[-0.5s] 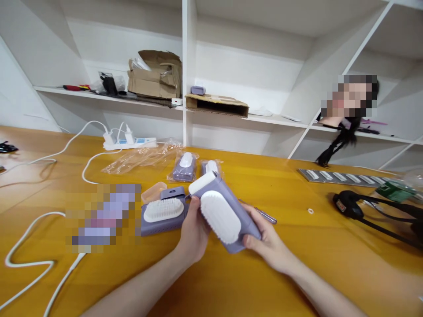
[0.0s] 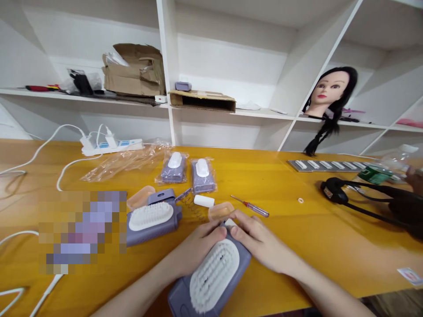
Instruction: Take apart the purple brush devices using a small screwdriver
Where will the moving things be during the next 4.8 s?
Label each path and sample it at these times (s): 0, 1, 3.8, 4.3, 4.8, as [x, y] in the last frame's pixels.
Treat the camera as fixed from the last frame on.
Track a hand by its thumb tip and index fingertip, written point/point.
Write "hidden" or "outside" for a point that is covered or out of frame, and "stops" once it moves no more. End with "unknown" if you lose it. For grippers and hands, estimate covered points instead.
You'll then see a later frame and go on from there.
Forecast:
purple brush body with white bristles: [213, 271] [212, 271] [198, 235] [201, 229] hidden
small red and purple screwdriver: [254, 209] [254, 209] [244, 202] [252, 194] [233, 249]
small white lint roller: [230, 225] [225, 227] [237, 212] stops
purple brush end cap: [184, 304] [181, 304] [197, 281] [204, 269] hidden
left hand: [227, 227]/[238, 219] [222, 224]/[235, 224] [193, 199]/[201, 208] [189, 197]/[199, 205] unknown
right hand: [231, 227]/[222, 223] [225, 226]/[224, 235] [247, 206]/[243, 203] [254, 197]/[252, 200] [225, 253]/[223, 229]

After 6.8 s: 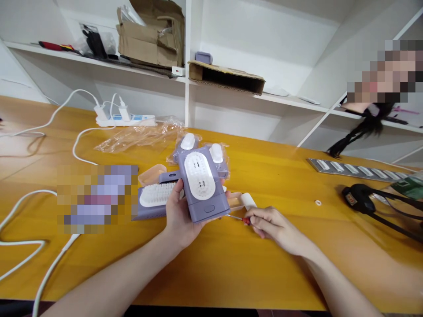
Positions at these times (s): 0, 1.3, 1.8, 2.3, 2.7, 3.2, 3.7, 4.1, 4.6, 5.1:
purple brush body with white bristles: [202, 178] [213, 188] [202, 179] [203, 183] [206, 185] [217, 189] [219, 187] [212, 184] [212, 182] [203, 179]
small red and purple screwdriver: [247, 221] [239, 252] [232, 233] [240, 233] [238, 234] [238, 234] [235, 223] [230, 219] [233, 220] [235, 223]
purple brush end cap: [210, 210] [220, 224] [210, 211] [210, 216] [209, 219] [210, 220] [208, 220] [205, 220] [206, 219] [206, 213]
left hand: [186, 177]/[209, 174] [197, 183]/[226, 183] [184, 179]/[202, 172] [191, 182]/[203, 174] [191, 187]/[202, 180] [203, 195]/[210, 194] [206, 198]/[209, 198] [200, 192]/[206, 195] [198, 190]/[204, 193] [187, 182]/[197, 174]
right hand: [248, 217]/[248, 231] [239, 235]/[245, 250] [239, 241]/[230, 232] [247, 239]/[238, 227] [246, 237]/[241, 246] [247, 240]/[244, 246] [250, 224]/[239, 227] [246, 218]/[239, 216] [245, 217]/[239, 213] [242, 222]/[241, 221]

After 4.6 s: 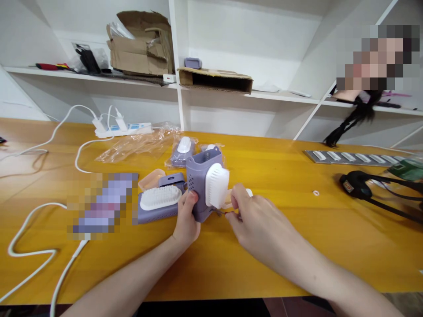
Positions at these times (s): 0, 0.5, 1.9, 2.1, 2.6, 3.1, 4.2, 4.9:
purple brush body with white bristles: [206, 181] [198, 179] [215, 180] [220, 186] [209, 178] [211, 176] [215, 179] [222, 186]
small red and purple screwdriver: [228, 215] [230, 217] [254, 203] [257, 208] [244, 244] [301, 216] [261, 194] [256, 207]
small white lint roller: [249, 192] [249, 192] [249, 192] [249, 192] [249, 192] [249, 192] [246, 200] [242, 199]
purple brush end cap: [203, 216] [202, 211] [215, 213] [219, 217] [214, 208] [216, 206] [218, 214] [239, 225]
left hand: [193, 189]/[200, 192] [182, 183]/[192, 175] [217, 197]/[214, 189] [222, 202]/[219, 192] [211, 191]/[208, 181] [213, 191]/[212, 180] [218, 204]/[215, 181] [228, 211]/[224, 186]
right hand: [239, 210]/[233, 207] [236, 216]/[235, 215] [241, 191]/[246, 211] [244, 193]/[248, 214] [236, 232]/[235, 245] [278, 198]/[285, 211] [247, 194]/[257, 204] [229, 215]/[230, 179]

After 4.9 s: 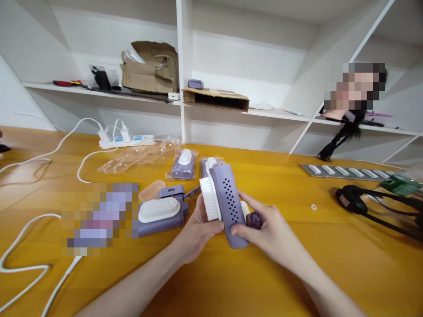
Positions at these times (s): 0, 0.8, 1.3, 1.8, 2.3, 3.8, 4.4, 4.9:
purple brush body with white bristles: [222, 198] [205, 196] [211, 202] [221, 210] [210, 200] [205, 189] [208, 191] [220, 199]
small red and purple screwdriver: [254, 220] [258, 267] [253, 268] [254, 239] [243, 276] hidden [254, 195] [259, 220]
purple brush end cap: [238, 238] [211, 228] [213, 238] [212, 246] [215, 236] [210, 223] [209, 227] [213, 239]
left hand: [228, 223]/[223, 198] [188, 189]/[213, 193] [191, 191]/[218, 196] [203, 204]/[217, 205] [192, 193]/[217, 195] [198, 192]/[207, 192] [197, 193]/[213, 195] [208, 200]/[221, 200]
right hand: [229, 228]/[229, 192] [261, 296]/[253, 268] [243, 284]/[237, 257] [235, 237]/[235, 243] [227, 269]/[218, 266] unknown

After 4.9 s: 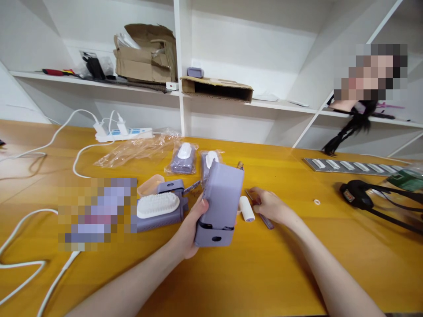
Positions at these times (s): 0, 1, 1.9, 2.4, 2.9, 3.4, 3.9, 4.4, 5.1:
purple brush body with white bristles: [221, 195] [231, 196] [240, 189] [252, 182] [261, 185] [260, 189] [256, 194] [234, 205] [257, 193]
purple brush end cap: [214, 237] [218, 239] [213, 235] [213, 232] [219, 219] [217, 221] [205, 218] [190, 214] hidden
left hand: [209, 197]/[222, 196] [219, 201]/[219, 189] [224, 205]/[228, 214] [223, 208]/[227, 211] [214, 210]/[216, 210] [211, 219]/[209, 220] [226, 225]/[220, 195] [224, 220]/[224, 189] [207, 192]/[226, 206]
right hand: [257, 207]/[248, 198] [248, 188]/[245, 174] [250, 183]/[252, 176] [261, 177]/[263, 175] [273, 174]/[267, 175] [268, 173]/[261, 176] [265, 175]/[255, 178] [247, 187]/[236, 188] [254, 206]/[288, 187]

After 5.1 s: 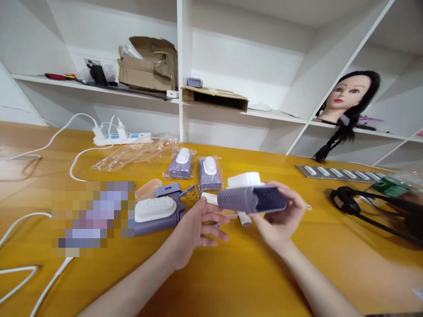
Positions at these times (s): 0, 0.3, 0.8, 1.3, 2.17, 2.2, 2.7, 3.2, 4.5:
purple brush body with white bristles: [252, 196] [215, 215] [216, 220] [220, 228] [223, 230] [223, 228] [192, 230] [199, 234] [217, 232]
left hand: [205, 195]/[222, 209] [208, 196]/[222, 198] [192, 191]/[202, 195] [200, 195]/[210, 195] [202, 195]/[210, 196] [202, 195]/[212, 195] [197, 197]/[206, 193] [201, 191]/[212, 200] [193, 197]/[205, 197]
right hand: [249, 209]/[279, 191] [231, 241]/[226, 238] [229, 221]/[226, 200] [228, 227]/[225, 202] [226, 232]/[223, 201] [228, 232]/[224, 199] [252, 269]/[227, 200] [249, 266]/[230, 200] [219, 230]/[220, 206]

